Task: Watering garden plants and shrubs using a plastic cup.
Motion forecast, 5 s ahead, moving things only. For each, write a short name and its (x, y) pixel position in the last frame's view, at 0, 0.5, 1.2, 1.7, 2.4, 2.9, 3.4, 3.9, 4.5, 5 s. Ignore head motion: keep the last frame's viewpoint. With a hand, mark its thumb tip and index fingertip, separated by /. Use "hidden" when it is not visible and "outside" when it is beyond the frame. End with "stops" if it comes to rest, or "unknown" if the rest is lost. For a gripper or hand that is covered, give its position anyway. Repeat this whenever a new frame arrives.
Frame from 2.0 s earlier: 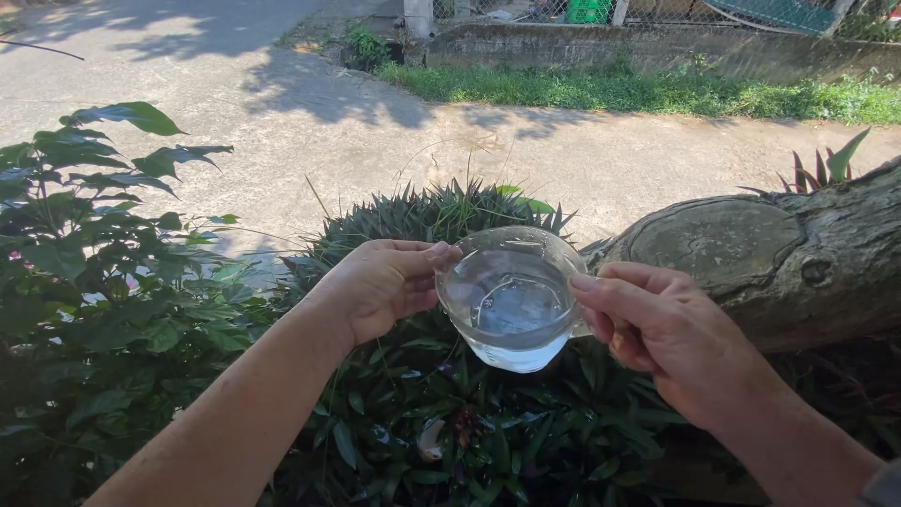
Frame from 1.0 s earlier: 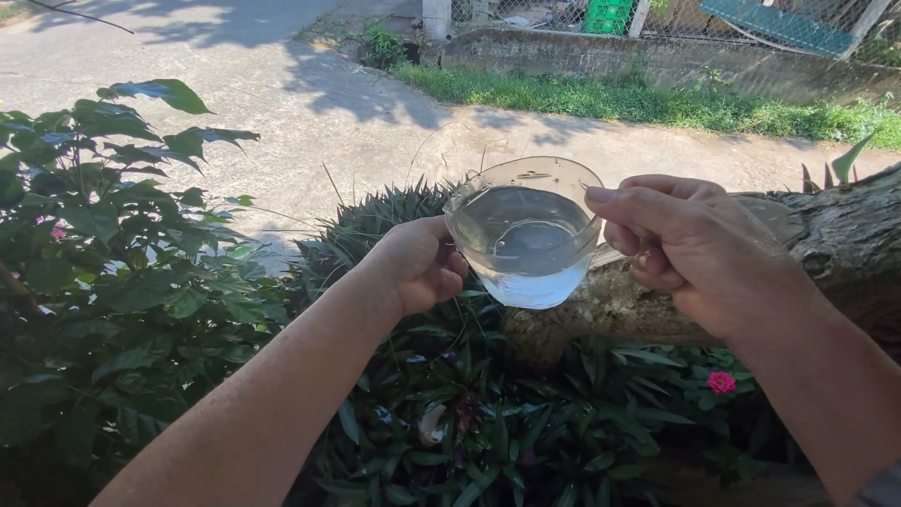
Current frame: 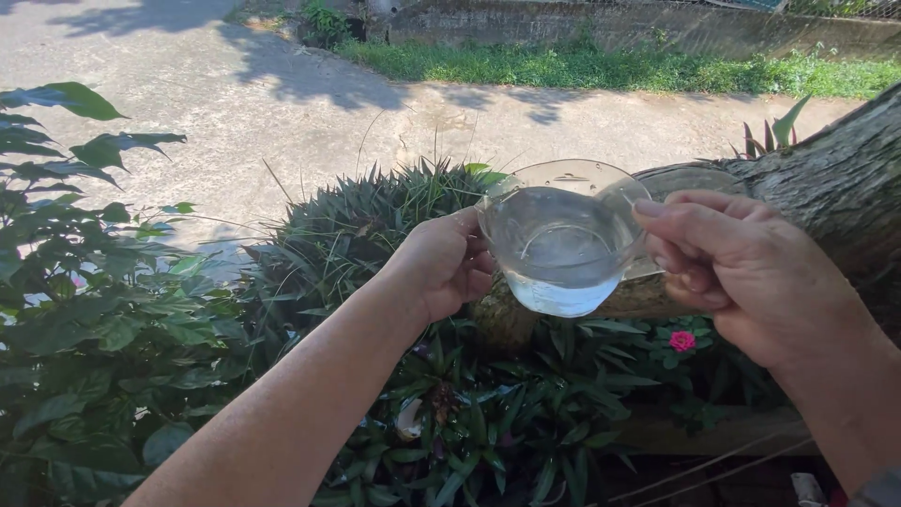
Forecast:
clear plastic measuring cup: (565, 237) (479, 272) (546, 276) (464, 350) (456, 208) (570, 296) (481, 340) (536, 280) (498, 336) (514, 253)
left hand: (492, 209)/(498, 224) (417, 225)/(416, 238) (477, 225)/(486, 235) (418, 296)/(422, 310) (413, 180)/(409, 182) (512, 243)/(518, 261) (423, 295)/(439, 306) (454, 237)/(471, 240) (438, 295)/(454, 305) (434, 206)/(446, 216)
right hand: (648, 208)/(691, 256) (546, 241)/(575, 285) (613, 259)/(638, 300) (519, 336)/(552, 378) (514, 183)/(534, 217) (649, 282)/(676, 332) (543, 325)/(572, 370) (615, 262)/(636, 303) (562, 318)/(598, 358) (573, 227)/(598, 276)

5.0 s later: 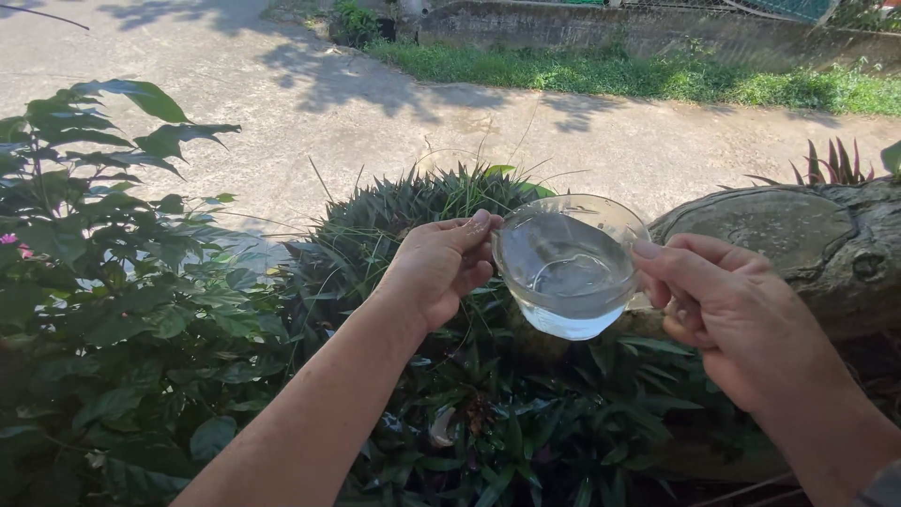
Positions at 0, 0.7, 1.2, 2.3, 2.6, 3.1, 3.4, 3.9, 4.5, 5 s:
clear plastic measuring cup: (572, 265) (609, 359) (472, 306) (391, 365) (266, 489) outside outside outside outside outside
left hand: (488, 214)/(498, 224) (543, 302)/(548, 321) (407, 260)/(411, 271) (381, 380)/(342, 371) outside/(224, 492) outside outside outside outside outside
right hand: (639, 242)/(665, 294) (685, 351)/(715, 384) (535, 288)/(558, 323) (441, 373)/(437, 426) outside (85, 377)/(110, 384) (56, 308)/(65, 311) outside (21, 218)/(18, 212) (16, 317)/(57, 320)

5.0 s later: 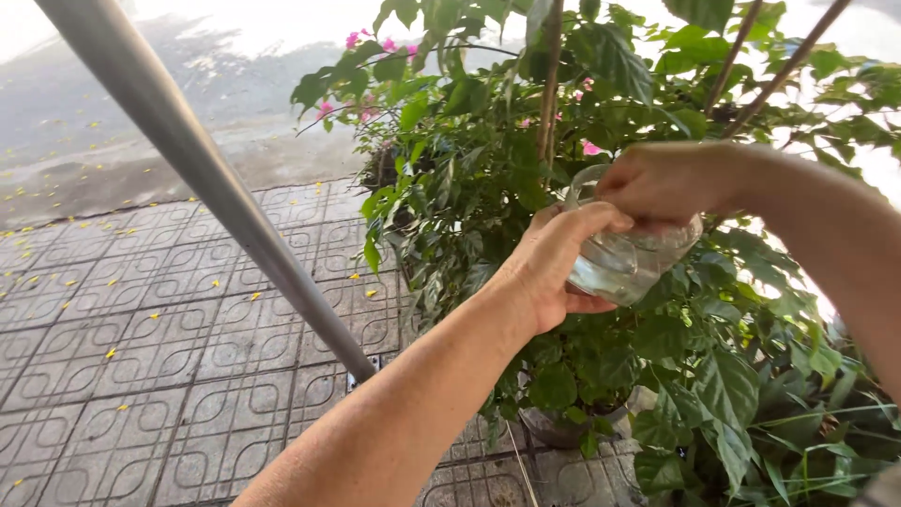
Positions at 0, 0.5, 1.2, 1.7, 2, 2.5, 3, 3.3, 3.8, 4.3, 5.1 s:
clear plastic measuring cup: (628, 242) (613, 233) (607, 253) (620, 257) (611, 267) (610, 297) (618, 294) (613, 305) (612, 289) (616, 289) (653, 294)
left hand: (628, 224)/(616, 222) (606, 220)/(599, 223) (617, 237)/(563, 221) (618, 251)/(590, 238) (606, 261)/(585, 246) (613, 286)/(573, 258) (612, 298)/(570, 265) (624, 295)/(571, 262) (610, 290)/(565, 260) (610, 294)/(578, 262) (654, 306)/(608, 266)
right hand: (607, 218)/(617, 236) (674, 92)/(702, 78) (583, 256)/(591, 251) (612, 105)/(634, 95) (710, 143)/(704, 126) (593, 286)/(619, 305) (736, 156)/(736, 142) (617, 296)/(592, 287) (619, 199)/(623, 216) (690, 85)/(690, 66) (737, 135)/(728, 150)

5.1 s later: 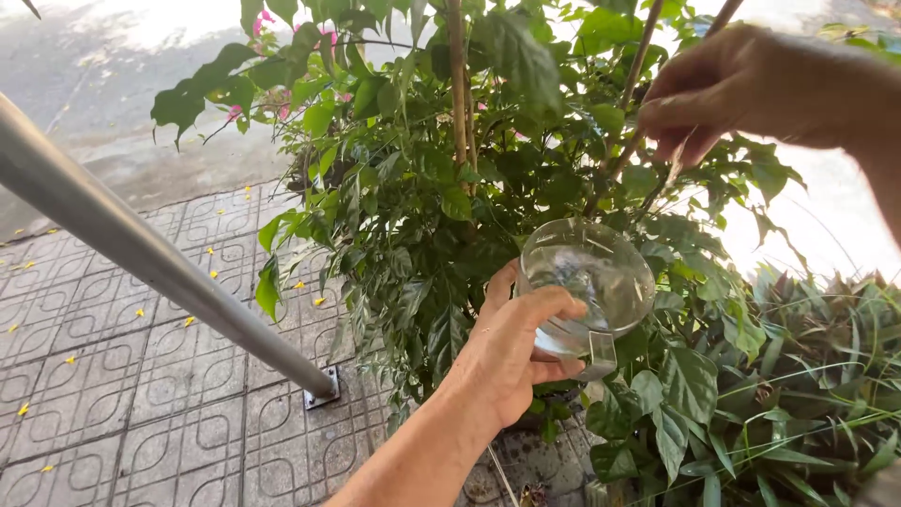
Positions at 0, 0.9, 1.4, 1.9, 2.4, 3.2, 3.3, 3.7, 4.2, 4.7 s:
clear plastic measuring cup: (584, 293) (589, 302) (597, 303) (627, 330) (633, 339) (625, 348) (623, 348) (622, 346) (630, 339) (623, 351)
left hand: (583, 310)/(542, 266) (589, 317)/(538, 275) (594, 323)/(542, 273) (617, 352)/(564, 291) (623, 357)/(569, 290) (615, 363)/(561, 303) (614, 364)/(560, 303) (611, 370)/(564, 300) (620, 358)/(561, 293) (608, 370)/(572, 303)
right hand: (650, 124)/(644, 139) (546, 160)/(580, 205) (605, 169)/(608, 174) (656, 208)/(694, 240) (671, 228)/(653, 237) (757, 149)/(740, 152) (738, 181)/(720, 189) (616, 331)/(624, 352) (768, 207)/(746, 195) (592, 343)/(599, 365)

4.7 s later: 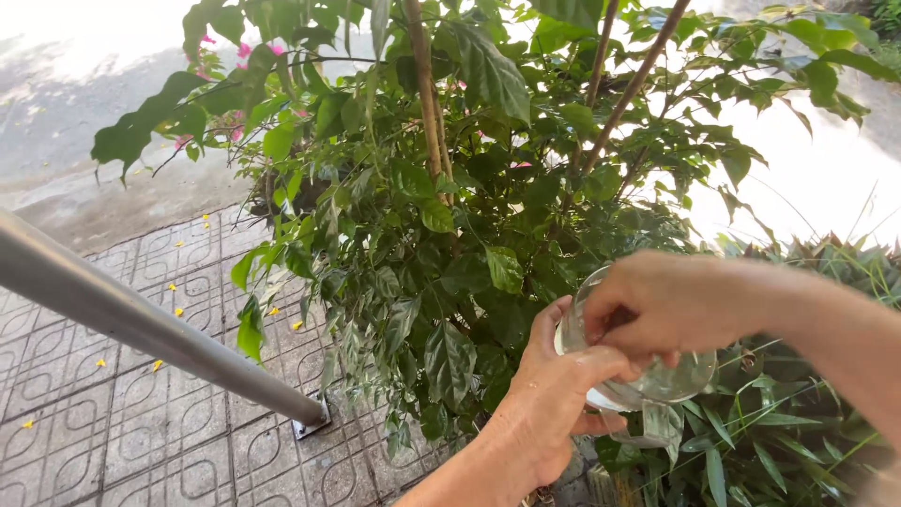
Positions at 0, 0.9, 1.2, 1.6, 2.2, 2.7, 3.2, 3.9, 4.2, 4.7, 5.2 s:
clear plastic measuring cup: (641, 349) (562, 339) (564, 325) (570, 329) (582, 314) (597, 335) (622, 298) (676, 246) (665, 213) (671, 226) (637, 214)
left hand: (633, 372)/(580, 304) (558, 356)/(514, 304) (565, 351)/(505, 304) (570, 352)/(508, 301) (581, 338)/(521, 284) (603, 360)/(545, 297) (628, 326)/(572, 270) (587, 215)/(610, 238) (579, 222)/(612, 229) (601, 196)/(619, 212) (572, 187)/(586, 197)
right hand: (607, 343)/(616, 365) (517, 323)/(544, 340) (508, 68)/(510, 86) (554, 251)/(546, 267) (616, 109)/(606, 90) (589, 341)/(589, 351) (667, 269)/(629, 249) (739, 197)/(682, 201) (718, 167)/(687, 175) (715, 178)/(701, 176) (668, 172)/(679, 174)

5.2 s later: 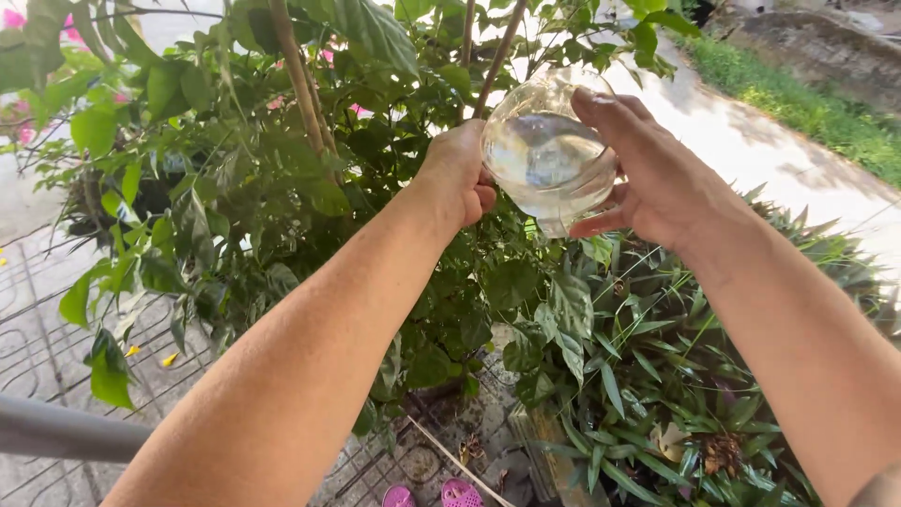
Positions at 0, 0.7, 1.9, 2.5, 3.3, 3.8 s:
clear plastic measuring cup: (552, 148) (567, 146) (596, 175) (598, 194) (479, 182) (476, 162)
left hand: (483, 133)/(498, 141) (506, 109)/(505, 128) (576, 112)/(556, 142) (574, 161)/(540, 188) (404, 193)/(404, 188) (405, 180)/(407, 172)
right hand: (580, 102)/(580, 109) (596, 91)/(614, 110) (653, 99)/(600, 143) (668, 187)/(695, 228) (548, 130)/(551, 161) (533, 99)/(571, 148)

